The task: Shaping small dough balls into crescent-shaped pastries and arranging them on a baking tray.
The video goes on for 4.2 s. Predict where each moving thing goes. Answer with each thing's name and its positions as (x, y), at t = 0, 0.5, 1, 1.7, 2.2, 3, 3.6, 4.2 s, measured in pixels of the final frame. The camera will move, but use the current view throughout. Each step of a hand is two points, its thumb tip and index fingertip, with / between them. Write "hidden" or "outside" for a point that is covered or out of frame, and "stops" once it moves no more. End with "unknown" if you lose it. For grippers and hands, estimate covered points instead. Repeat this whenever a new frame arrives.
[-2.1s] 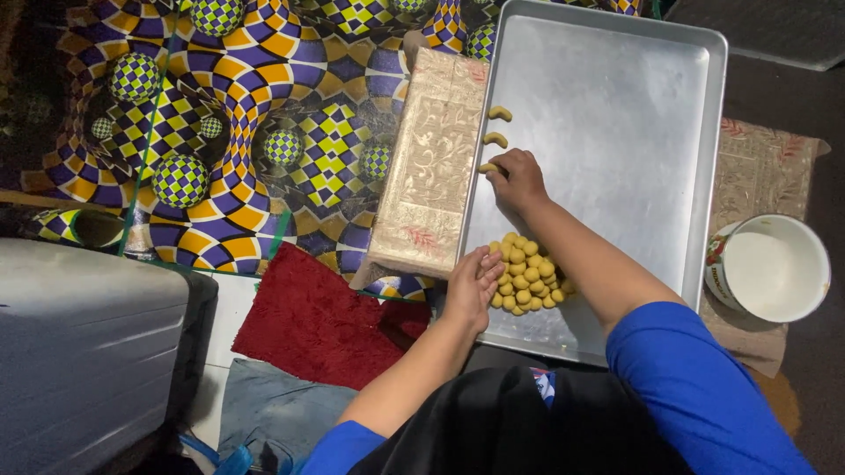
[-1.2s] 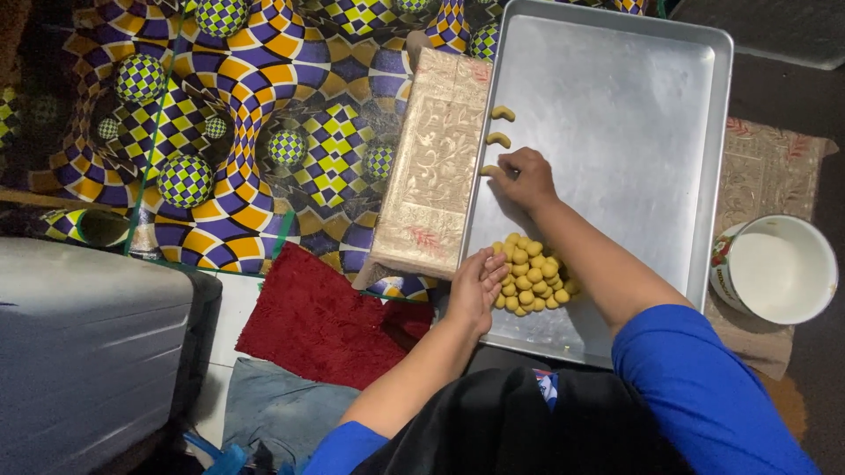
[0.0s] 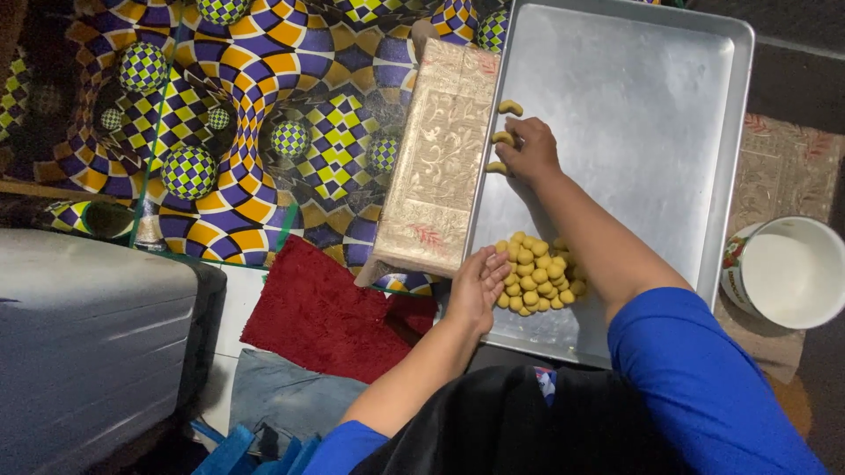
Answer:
left hand: (483, 250)/(495, 247) (481, 248)/(486, 242) (498, 253)/(506, 247) (448, 249)/(513, 237) (443, 248)/(518, 243) (457, 251)/(505, 243) (457, 252)/(525, 239) (452, 247)/(527, 245)
right hand: (501, 145)/(508, 125) (526, 252)/(522, 242) (549, 286)/(553, 273) (489, 283)/(503, 225) (472, 308)/(490, 234) (455, 337)/(468, 254) (492, 284)/(513, 231) (453, 351)/(477, 262)

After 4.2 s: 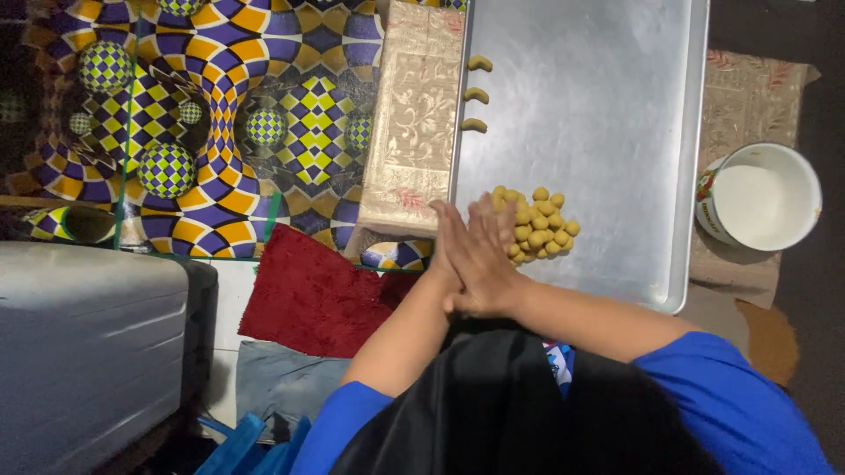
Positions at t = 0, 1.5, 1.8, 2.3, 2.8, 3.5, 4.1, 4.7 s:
left hand: (428, 194)/(502, 186) (438, 246)/(477, 190) (434, 191)/(489, 194) (447, 224)/(495, 197) (420, 205)/(469, 180) (423, 188)/(478, 153) (419, 205)/(470, 173) (428, 220)/(478, 183)
right hand: (438, 296)/(454, 206) (455, 222)/(481, 165) (445, 249)/(475, 176) (466, 238)/(487, 161) (450, 253)/(475, 180) (454, 274)/(469, 178) (455, 264)/(475, 174) (453, 232)/(484, 162)

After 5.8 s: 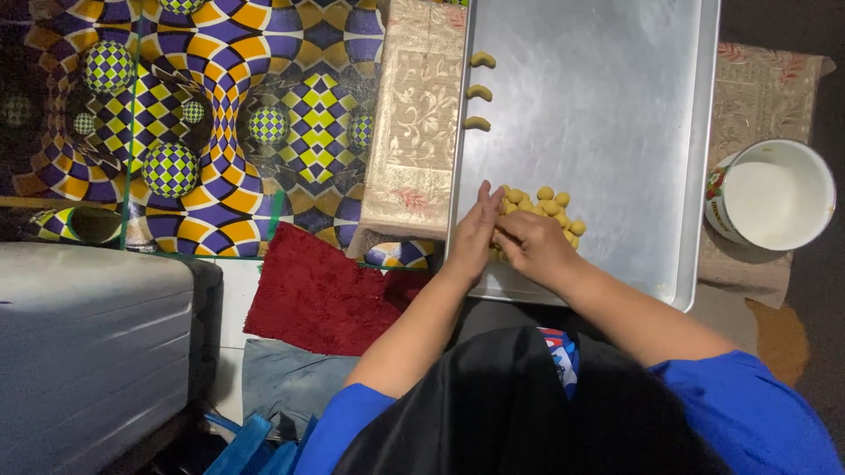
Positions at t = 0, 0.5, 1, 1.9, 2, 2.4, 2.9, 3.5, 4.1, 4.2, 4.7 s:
yellow dough piece: (496, 228) (490, 167) (472, 148) (475, 150) (475, 150) (475, 150) (475, 150) (475, 150) (480, 197) (486, 218) (479, 232)
left hand: (488, 203)/(491, 185) (439, 188)/(443, 189) (450, 192)/(449, 195) (452, 194)/(449, 193) (452, 194)/(449, 193) (456, 198)/(455, 197) (468, 195)/(513, 202) (448, 191)/(469, 190) (458, 187)/(452, 188) (482, 188)/(488, 189) (487, 218)/(502, 191)
right hand: (492, 238)/(489, 226) (492, 168)/(495, 158) (473, 154)/(478, 139) (489, 177)/(498, 168) (488, 189)/(496, 182) (494, 236)/(494, 226) (473, 233)/(473, 187) (497, 187)/(498, 177) (490, 198)/(483, 180) (486, 222)/(484, 210) (559, 181)/(560, 176)

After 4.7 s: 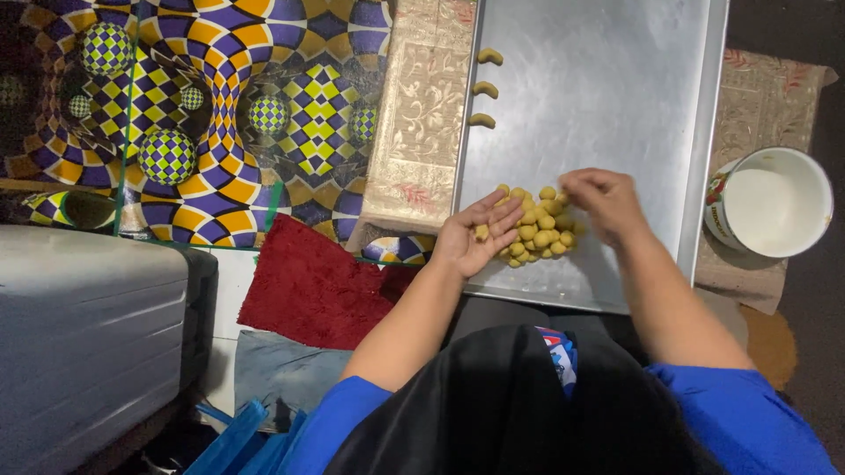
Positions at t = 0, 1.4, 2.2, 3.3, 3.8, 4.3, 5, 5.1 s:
small dough scrap: (564, 189) (599, 208) stops
left hand: (489, 218)/(505, 192) (487, 235)/(479, 193) (442, 271)/(521, 218) (442, 201)/(525, 193) (444, 228)/(497, 205) (452, 272)/(476, 200) (456, 265)/(464, 197) (431, 206)/(490, 176)
right hand: (563, 184)/(563, 179) (452, 301)/(459, 213) (457, 276)/(474, 193) (474, 239)/(500, 169) (485, 262)/(474, 177) (467, 245)/(494, 181) (487, 231)/(523, 153) (486, 226)/(522, 151)

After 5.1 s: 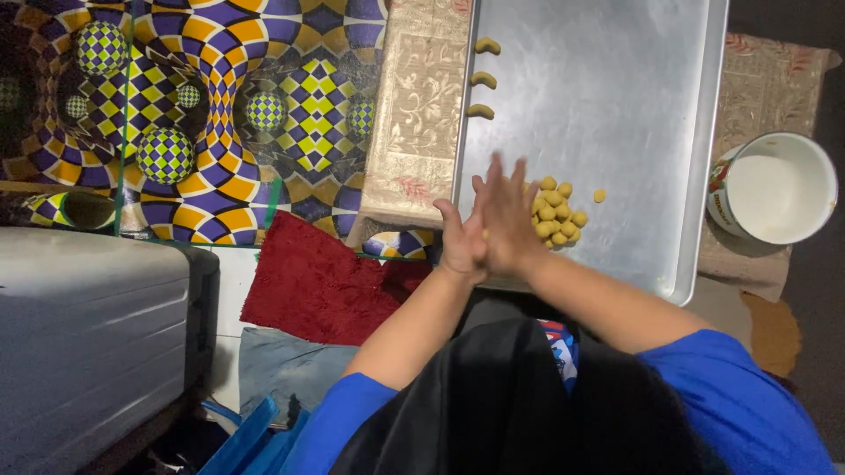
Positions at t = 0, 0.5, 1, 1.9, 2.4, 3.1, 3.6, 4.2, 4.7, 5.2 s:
yellow dough piece: (485, 234) (487, 231) (490, 228) (497, 217) (484, 136) (477, 138) stops
left hand: (430, 195)/(489, 163) (429, 207)/(488, 175) (419, 193)/(505, 171) (478, 189)/(476, 175) (450, 179)/(459, 183) (459, 183)/(456, 187) (457, 184)/(455, 184) (461, 185)/(460, 185) (460, 183)/(458, 182) (496, 198)/(482, 195)
right hand: (486, 215)/(521, 137) (471, 218)/(513, 143) (515, 210)/(504, 150) (492, 218)/(490, 206) (487, 136)/(489, 126) (485, 144)/(490, 135) (501, 144)/(504, 134) (520, 204)/(524, 194) (488, 252)/(464, 189) (531, 226)/(522, 202)

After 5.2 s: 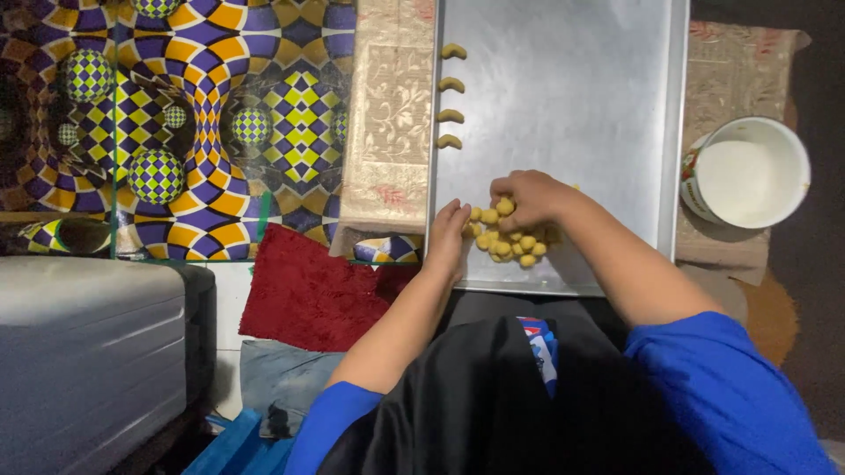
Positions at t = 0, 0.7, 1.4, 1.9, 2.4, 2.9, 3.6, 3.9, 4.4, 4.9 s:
white enamel bowl: (749, 173) (749, 173) (749, 173) (762, 167) (638, 161) (654, 148) stops
handful of yellow dough balls: (504, 207) (587, 208) (548, 209) (550, 211) (594, 173) (638, 166) stops
handful of yellow dough balls: hidden hidden hidden hidden hidden hidden (550, 231) (597, 209) (624, 142) (624, 142)
left hand: (467, 204)/(457, 200) (609, 217)/(571, 190) (542, 182)/(563, 189) (542, 183)/(564, 194) (601, 143)/(602, 159) (626, 130)/(601, 131) (533, 253)/(540, 225) (572, 222)/(580, 207) (545, 204)/(545, 174) (532, 212)/(530, 197)
right hand: (504, 229)/(495, 205) (585, 228)/(582, 194) (654, 190)/(676, 173) (707, 198)/(707, 191) (625, 213)/(614, 209) (628, 209)/(625, 201) (539, 251)/(547, 215) (577, 231)/(588, 196) (621, 204)/(632, 180) (548, 216)/(542, 189)

